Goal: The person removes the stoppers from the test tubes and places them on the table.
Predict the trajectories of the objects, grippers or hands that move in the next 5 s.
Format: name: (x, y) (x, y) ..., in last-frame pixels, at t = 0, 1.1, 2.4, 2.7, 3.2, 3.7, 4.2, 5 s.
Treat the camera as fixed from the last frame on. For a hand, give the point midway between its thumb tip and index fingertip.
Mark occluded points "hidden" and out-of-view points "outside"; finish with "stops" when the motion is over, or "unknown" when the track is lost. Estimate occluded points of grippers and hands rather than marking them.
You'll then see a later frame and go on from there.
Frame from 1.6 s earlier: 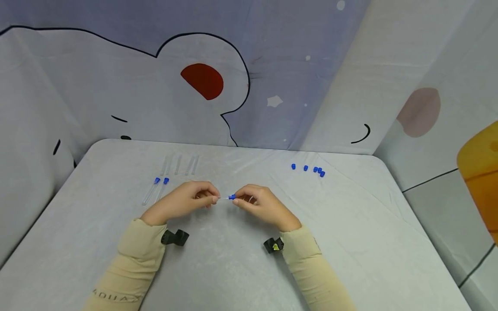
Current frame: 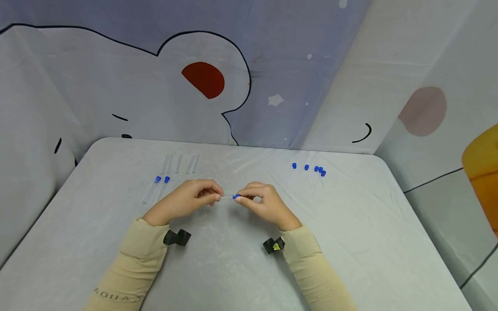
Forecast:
right hand: (233, 199) (234, 196) (235, 197) (234, 197) (234, 195) (236, 190) (237, 192) (240, 189)

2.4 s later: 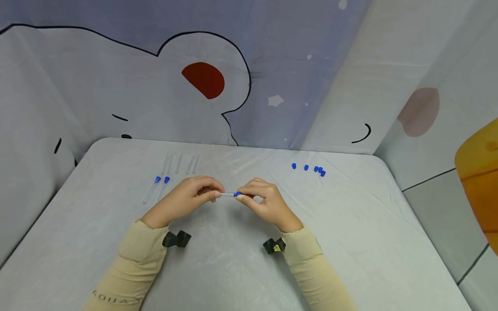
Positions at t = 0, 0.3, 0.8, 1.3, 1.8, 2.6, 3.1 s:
clear test tube: (222, 194) (222, 195) (222, 193) (223, 192) (223, 193) (222, 191) (210, 181)
blue stopper: (237, 194) (237, 195) (238, 192) (238, 189) (239, 191) (241, 189) (262, 176)
left hand: (221, 193) (220, 194) (221, 193) (220, 191) (222, 192) (220, 189) (210, 179)
right hand: (235, 197) (234, 198) (234, 195) (236, 190) (237, 192) (240, 189) (257, 174)

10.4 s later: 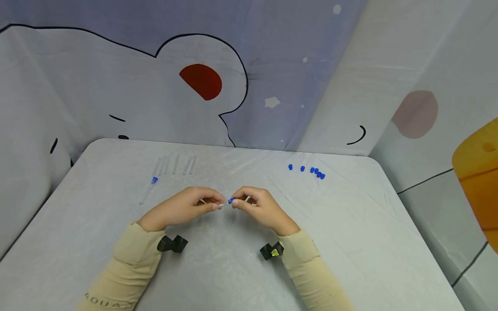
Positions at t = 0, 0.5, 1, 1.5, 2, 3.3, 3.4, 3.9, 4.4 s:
right hand: (230, 202) (230, 204) (231, 199) (231, 195) (231, 198) (230, 196) (230, 195) (233, 194) (235, 192)

